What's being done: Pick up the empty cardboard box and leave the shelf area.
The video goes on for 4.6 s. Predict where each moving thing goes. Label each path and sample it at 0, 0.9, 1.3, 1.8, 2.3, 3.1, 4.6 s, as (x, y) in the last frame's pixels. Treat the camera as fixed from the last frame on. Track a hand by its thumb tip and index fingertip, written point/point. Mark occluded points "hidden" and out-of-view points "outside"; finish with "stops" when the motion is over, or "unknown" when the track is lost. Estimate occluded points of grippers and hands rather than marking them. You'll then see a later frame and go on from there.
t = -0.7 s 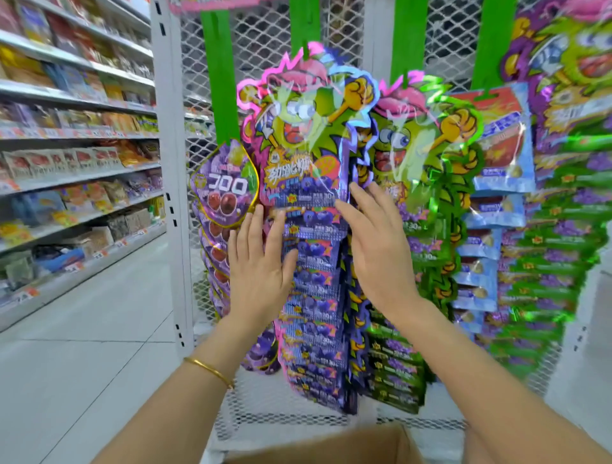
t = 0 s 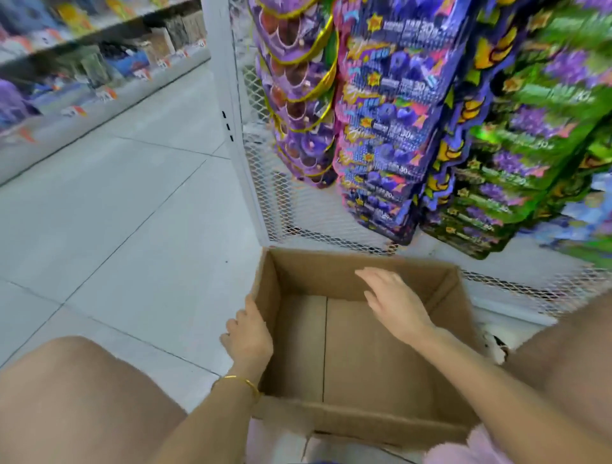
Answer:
empty brown cardboard box: (359, 346) (276, 315) (60, 191) outside outside outside outside
left hand: (255, 321)/(246, 293) (222, 370)/(199, 359) outside outside outside outside outside
right hand: (367, 289)/(355, 268) (304, 250)/(318, 253) (142, 127)/(155, 119) outside outside outside outside

